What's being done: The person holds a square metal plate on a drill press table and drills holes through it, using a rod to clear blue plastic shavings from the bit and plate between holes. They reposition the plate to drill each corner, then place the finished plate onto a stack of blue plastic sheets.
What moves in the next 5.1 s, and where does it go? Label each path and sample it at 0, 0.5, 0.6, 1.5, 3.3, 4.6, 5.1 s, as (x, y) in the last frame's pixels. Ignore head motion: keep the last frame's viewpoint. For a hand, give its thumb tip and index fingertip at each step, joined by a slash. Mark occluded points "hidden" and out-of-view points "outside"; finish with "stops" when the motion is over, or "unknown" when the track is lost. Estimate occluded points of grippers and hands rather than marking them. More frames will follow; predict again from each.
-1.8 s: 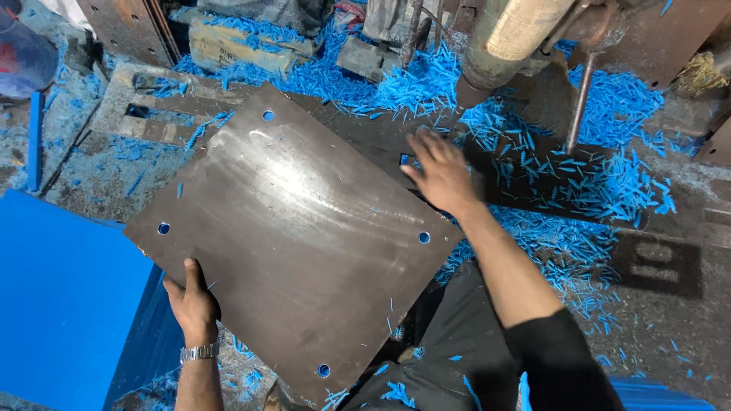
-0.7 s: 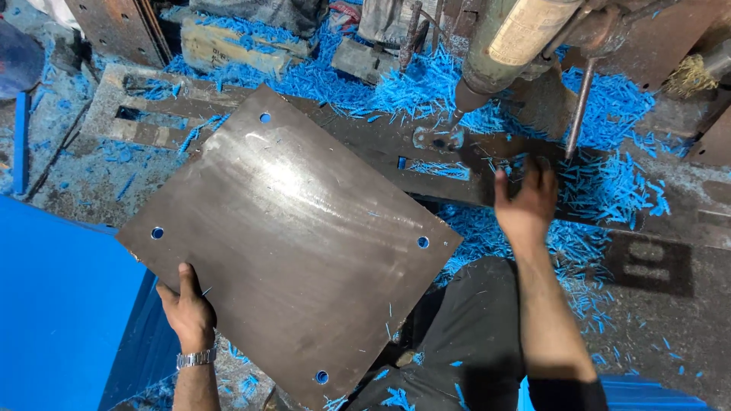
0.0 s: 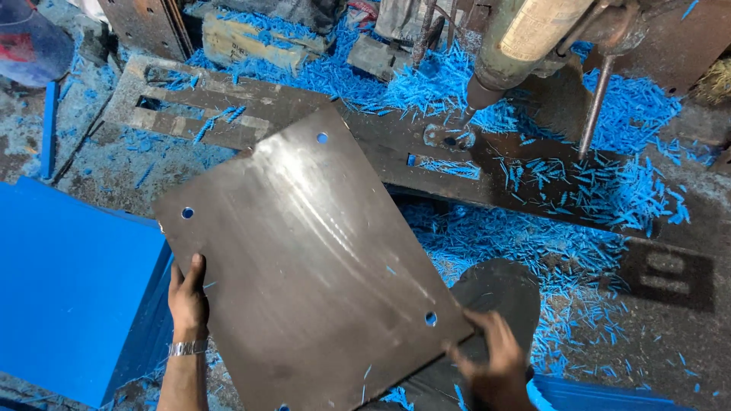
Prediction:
brown metal plate with four holes: (308, 268) (344, 276) (357, 273) (400, 250) (399, 251) stops
drill press feed lever: (595, 105) (595, 105) (595, 105) (595, 105) (583, 93) (624, 144) (619, 145)
left hand: (198, 260)/(189, 251) (244, 238)/(239, 226) (255, 229)/(254, 219) (306, 196)/(293, 189) (458, 162)/(423, 110) stops
right hand: (446, 351)/(467, 318) (469, 397)/(478, 377) (475, 397)/(484, 378) (515, 382)/(527, 362) outside (617, 206)/(637, 187) (610, 205)/(631, 190)

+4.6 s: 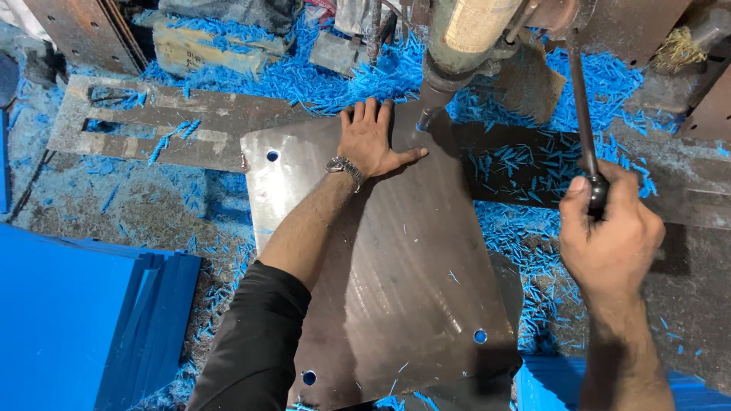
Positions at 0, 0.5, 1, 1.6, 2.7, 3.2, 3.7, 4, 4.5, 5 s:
drill press feed lever: (584, 120) (580, 121) (579, 122) (572, 119) (569, 114) (563, 115) (556, 111) (555, 112) stops
left hand: (424, 152)/(386, 100) (424, 152)/(386, 102) (426, 150)/(388, 101) (424, 152)/(387, 101) (422, 151)/(384, 102) (422, 150)/(386, 101) (423, 155)/(387, 103) (380, 139)/(354, 106) (256, 143)/(252, 127) (273, 147)/(254, 127)
right hand: (581, 184)/(599, 164) (575, 184)/(593, 167) (569, 184)/(587, 169) (559, 185)/(575, 174) (547, 185)/(561, 183) (538, 183)/(550, 180) (527, 175)/(543, 170) (523, 175)/(540, 171) stops

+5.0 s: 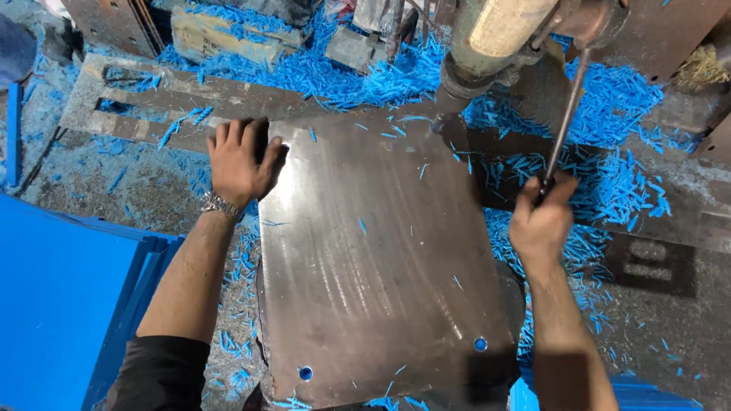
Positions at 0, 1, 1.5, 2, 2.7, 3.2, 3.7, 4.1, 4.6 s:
drill press feed lever: (565, 120) (561, 119) (558, 116) (553, 106) (550, 99) (548, 96) (546, 89) (542, 79) (548, 74)
left hand: (282, 144)/(264, 124) (422, 167)/(386, 113) stops
right hand: (531, 186)/(548, 182) (524, 174)/(543, 171) (519, 170)/(544, 167) (517, 153)/(539, 149) (517, 140)/(541, 131) (515, 126)/(540, 121) (515, 115)/(547, 108) (516, 99)/(549, 92) (519, 89)/(555, 81)

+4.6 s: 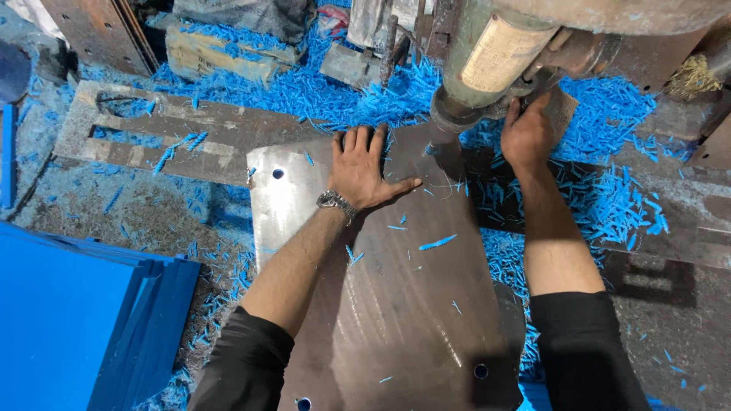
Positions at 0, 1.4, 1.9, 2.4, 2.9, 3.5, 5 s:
brown metal plate with four holes: (373, 274) (373, 278) (368, 279) (375, 279) (379, 279) (368, 282) (393, 285)
drill press feed lever: (543, 87) (552, 73) (554, 77) (588, 153) (573, 141) stops
left hand: (418, 187)/(384, 127) (417, 189)/(383, 132) (415, 191)/(383, 131) (420, 189)/(382, 129) (396, 154)/(376, 131) (365, 217)/(365, 186) (245, 228)/(216, 236)
right hand: (515, 102)/(550, 94) (548, 63)/(534, 48) (519, 85)/(507, 90) (570, 243)/(577, 233) (717, 125)/(698, 116) (319, 316)/(311, 274) (546, 332)/(576, 314)

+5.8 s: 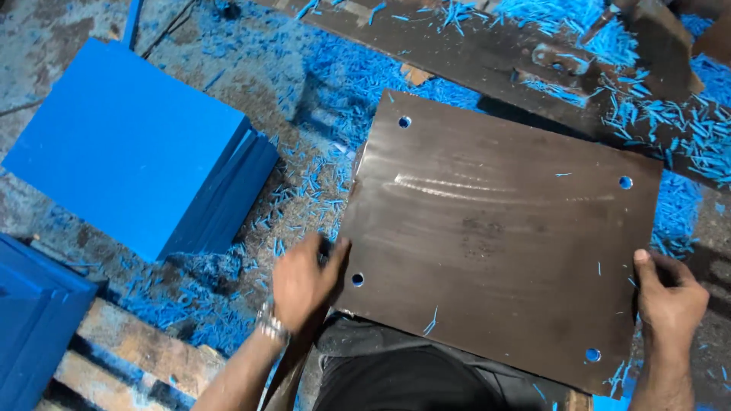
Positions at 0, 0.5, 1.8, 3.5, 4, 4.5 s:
brown metal plate with four holes: (496, 236) (489, 224) (462, 208) outside outside outside
drilled blue plastic sheets: hidden hidden hidden (482, 267) (482, 267) (443, 253)
left hand: (345, 241)/(320, 251) (355, 189)/(349, 180) (332, 187)/(317, 186) (713, 264)/(680, 272) (523, 245)/(529, 239) (369, 210)/(364, 200)
right hand: (642, 260)/(655, 264) (622, 260)/(636, 273) (622, 243)/(622, 260) unknown

